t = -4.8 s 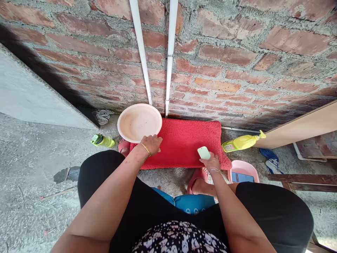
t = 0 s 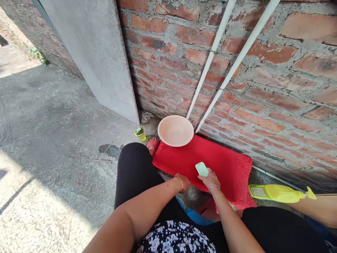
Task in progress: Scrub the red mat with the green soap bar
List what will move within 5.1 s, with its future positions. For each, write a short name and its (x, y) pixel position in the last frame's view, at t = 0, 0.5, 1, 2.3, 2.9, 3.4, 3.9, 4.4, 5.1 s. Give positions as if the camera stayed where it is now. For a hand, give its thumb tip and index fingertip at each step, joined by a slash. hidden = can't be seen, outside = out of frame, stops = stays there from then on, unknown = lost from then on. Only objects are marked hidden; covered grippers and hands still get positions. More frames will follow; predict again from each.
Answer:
pale green soap bar: (202, 169) (175, 152) (222, 167) (211, 153) (206, 148) (237, 173) (231, 167) (199, 140) (253, 170)
left hand: (185, 192)/(187, 188) (187, 194)/(190, 191) (190, 190)/(191, 189) (196, 192)/(196, 191) (193, 189)/(195, 189) (185, 183)/(189, 183) (183, 165)/(183, 162) (186, 172)/(184, 158) (187, 170)/(183, 158)
right hand: (200, 175)/(206, 169) (177, 158)/(179, 150) (215, 168)/(224, 168) (207, 156)/(216, 154) (204, 154)/(210, 149) (234, 178)/(243, 175) (227, 172)/(234, 169) (198, 146)/(203, 140) (255, 174)/(257, 170)

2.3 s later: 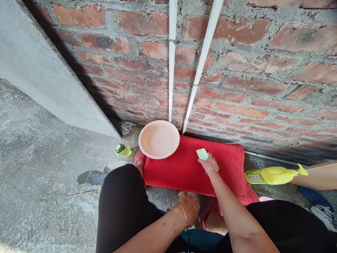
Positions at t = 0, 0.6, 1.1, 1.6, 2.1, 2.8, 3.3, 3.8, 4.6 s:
pale green soap bar: (202, 154) (197, 150) (232, 170) (226, 165) (187, 144) (247, 161) (217, 148) (239, 154) (236, 149)
left hand: (194, 211)/(194, 206) (191, 207)/(193, 203) (181, 200)/(186, 196) (176, 176)/(176, 171) (181, 182)/(176, 165) stops
right hand: (199, 159)/(207, 154) (196, 157)/(201, 149) (231, 177)/(238, 170) (223, 171)/(228, 166) (187, 150)/(192, 142) (250, 166)/(251, 160) (218, 154)/(220, 145) (237, 158)/(246, 155) (234, 154)/(242, 150)

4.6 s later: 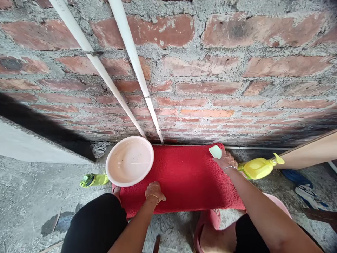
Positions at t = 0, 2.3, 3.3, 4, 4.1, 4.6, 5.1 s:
pale green soap bar: (215, 152) (214, 183) (215, 158) (217, 160) (223, 162) (179, 163) (213, 164)
right hand: (214, 157)/(221, 151) (221, 195)/(217, 179) (215, 165)/(220, 157) (216, 166)/(222, 158) (221, 167)/(229, 160) (181, 171)/(183, 159) (212, 171)/(218, 162)

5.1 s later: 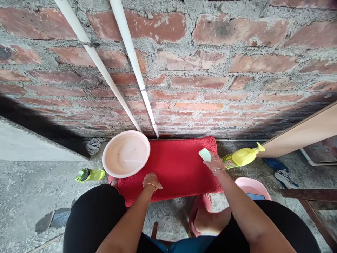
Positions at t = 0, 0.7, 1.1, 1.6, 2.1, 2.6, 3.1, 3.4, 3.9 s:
pale green soap bar: (205, 155) (201, 160) (218, 164) (212, 164) (218, 165) (217, 167) (207, 172) (224, 174) (222, 178)
left hand: (161, 189)/(155, 178) (160, 187)/(155, 179) (160, 188)/(155, 178) (155, 203)/(157, 188) (209, 219)/(211, 206) (149, 190)/(138, 182) (154, 190)/(136, 181) stops
right hand: (204, 161)/(210, 153) (202, 167)/(204, 157) (216, 171)/(223, 164) (213, 173)/(217, 164) (216, 171)/(223, 164) (217, 174)/(223, 166) (209, 180)/(212, 168) (221, 180)/(229, 173) (220, 186)/(227, 177)

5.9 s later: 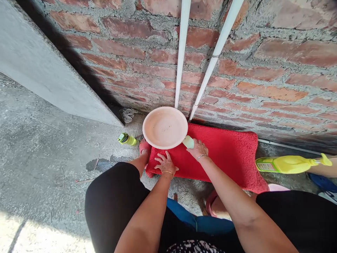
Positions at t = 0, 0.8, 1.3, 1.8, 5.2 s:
pale green soap bar: (188, 142) (188, 142) (211, 152) (238, 168) (255, 196)
right hand: (187, 149)/(192, 141) (188, 149)/(192, 139) (209, 159)/(217, 151) (233, 172)/(243, 167) (259, 197)/(255, 188)

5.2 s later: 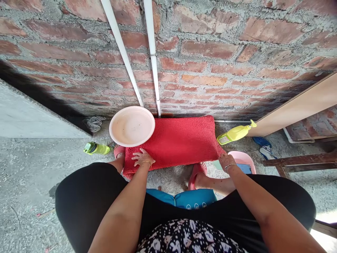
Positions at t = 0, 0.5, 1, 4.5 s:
pale green soap bar: (218, 164) (211, 161) hidden (221, 154)

